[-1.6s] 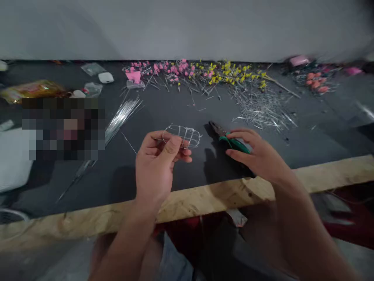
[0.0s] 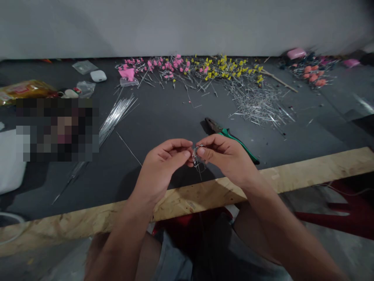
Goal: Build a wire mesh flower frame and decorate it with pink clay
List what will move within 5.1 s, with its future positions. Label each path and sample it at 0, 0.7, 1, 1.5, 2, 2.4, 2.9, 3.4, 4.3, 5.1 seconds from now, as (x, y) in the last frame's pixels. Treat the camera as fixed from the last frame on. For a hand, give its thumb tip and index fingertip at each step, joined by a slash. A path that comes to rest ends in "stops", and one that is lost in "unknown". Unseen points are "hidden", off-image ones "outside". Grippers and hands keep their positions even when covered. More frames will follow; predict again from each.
small wire mesh frame: (198, 156) (207, 156) (201, 149) (200, 146) (197, 148) (198, 150) (197, 142) (197, 139) (195, 145) (199, 143)
left hand: (191, 153)/(192, 145) (190, 162)/(197, 160) (188, 159)/(195, 157) (193, 155)/(196, 154) (190, 158)/(194, 159) (190, 162)/(193, 163) (191, 152)/(190, 151) (191, 146)/(182, 138) (194, 159)/(197, 142) (193, 146)/(186, 133)
right hand: (198, 151)/(196, 150) (220, 135)/(202, 144) (210, 146)/(203, 134) (201, 147)/(196, 147) (196, 150)/(194, 152) (198, 152)/(195, 156) (198, 143)/(195, 146) (196, 142)/(196, 138) (193, 150)/(193, 143) (197, 149)/(200, 144)

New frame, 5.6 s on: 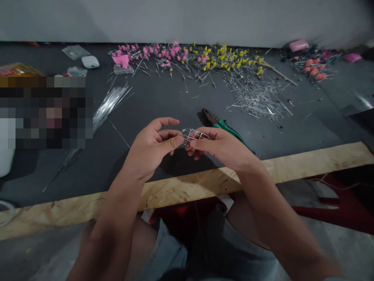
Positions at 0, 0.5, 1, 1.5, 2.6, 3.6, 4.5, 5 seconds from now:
small wire mesh frame: (195, 138) (196, 135) (193, 136) (193, 140) (193, 138) (195, 148) (193, 150) (189, 151)
left hand: (188, 137)/(179, 124) (188, 134)/(185, 131) (185, 137)/(185, 130) (183, 138)/(186, 130) (183, 139)/(189, 130) (186, 148)/(194, 144) (186, 143)/(191, 141) (187, 142)/(186, 148)
right hand: (190, 144)/(188, 144) (187, 141)/(188, 139) (188, 138)/(188, 138) (189, 145)/(189, 141) (190, 139)/(189, 140) (192, 147)/(191, 153) (190, 146)/(192, 153) (189, 149)/(188, 157)

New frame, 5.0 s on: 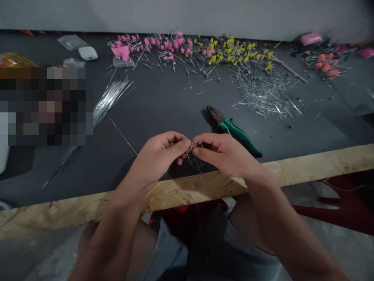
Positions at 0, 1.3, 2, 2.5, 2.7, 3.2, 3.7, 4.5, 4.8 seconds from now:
small wire mesh frame: (194, 151) (193, 138) (186, 131) (185, 129) (184, 129) (181, 133) stops
left hand: (192, 142)/(191, 148) (183, 135)/(178, 123) (185, 134)/(184, 130) (188, 134)/(186, 134) (187, 133)/(185, 133) (180, 127)/(176, 119) (184, 127)/(185, 125) stops
right hand: (194, 150)/(192, 158) (200, 129)/(203, 125) (189, 142)/(190, 141) (189, 142)/(187, 145) (190, 139)/(187, 142) (189, 143)/(186, 146) (189, 143)/(186, 147) (190, 147)/(189, 151) (191, 144)/(189, 148)

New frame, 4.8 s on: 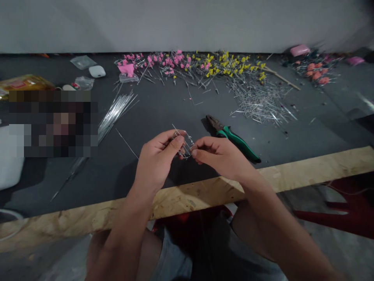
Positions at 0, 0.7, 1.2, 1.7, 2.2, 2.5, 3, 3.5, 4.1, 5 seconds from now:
small wire mesh frame: (183, 145) (185, 142) (181, 141) (178, 142) (176, 144) (178, 145) (185, 147) (190, 145) (182, 143) (187, 144)
left hand: (185, 139)/(187, 134) (184, 136)/(186, 131) (180, 134)/(182, 130) (177, 133)/(176, 127) (173, 130)/(171, 128) (175, 132)/(175, 130) (185, 138)/(187, 135) (189, 139)/(191, 135) (181, 133)/(180, 129) (183, 138)/(184, 133)
right hand: (193, 153)/(192, 156) (195, 147)/(193, 151) (192, 143)/(188, 147) (189, 147)/(186, 149) (187, 152)/(183, 152) (189, 154)/(185, 155) (193, 153)/(191, 157) (193, 150)/(194, 153) (191, 147)/(190, 150) (194, 147)/(193, 149)

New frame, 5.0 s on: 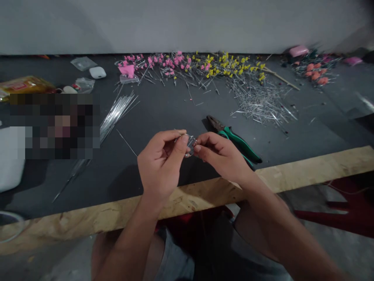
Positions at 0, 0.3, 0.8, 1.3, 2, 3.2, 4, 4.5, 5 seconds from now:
small wire mesh frame: (189, 144) (197, 144) (192, 140) (184, 138) (185, 138) (183, 142) (186, 136) (194, 138) (199, 150)
left hand: (185, 139)/(186, 133) (192, 149)/(197, 141) (187, 140)/(188, 134) (178, 132)/(176, 128) (176, 128)/(176, 131) (176, 128)/(177, 134) (180, 128)/(180, 130) (183, 138)/(184, 135) (186, 152)/(187, 147)
right hand: (195, 148)/(195, 149) (198, 143)/(194, 143) (198, 138)/(195, 135) (198, 136)/(192, 131) (194, 135)/(192, 135) (195, 141)/(191, 145) (194, 133)/(192, 137) (203, 133)/(202, 138) (209, 146)/(210, 151)

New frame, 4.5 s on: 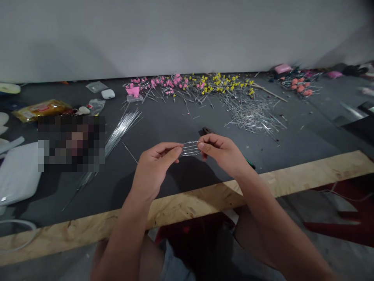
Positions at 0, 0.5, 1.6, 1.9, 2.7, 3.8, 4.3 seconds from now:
small wire mesh frame: (191, 148) (195, 159) (191, 152) stops
left hand: (181, 149)/(181, 146) (184, 161)/(185, 157) (185, 153)/(184, 148) (188, 154)/(183, 147) (189, 154)/(185, 145) (181, 151)/(182, 151) (180, 152)/(181, 152)
right hand: (197, 144)/(198, 148) (203, 155)/(205, 160) (197, 149)/(196, 151) (197, 149)/(195, 149) (198, 144)/(196, 146) stops

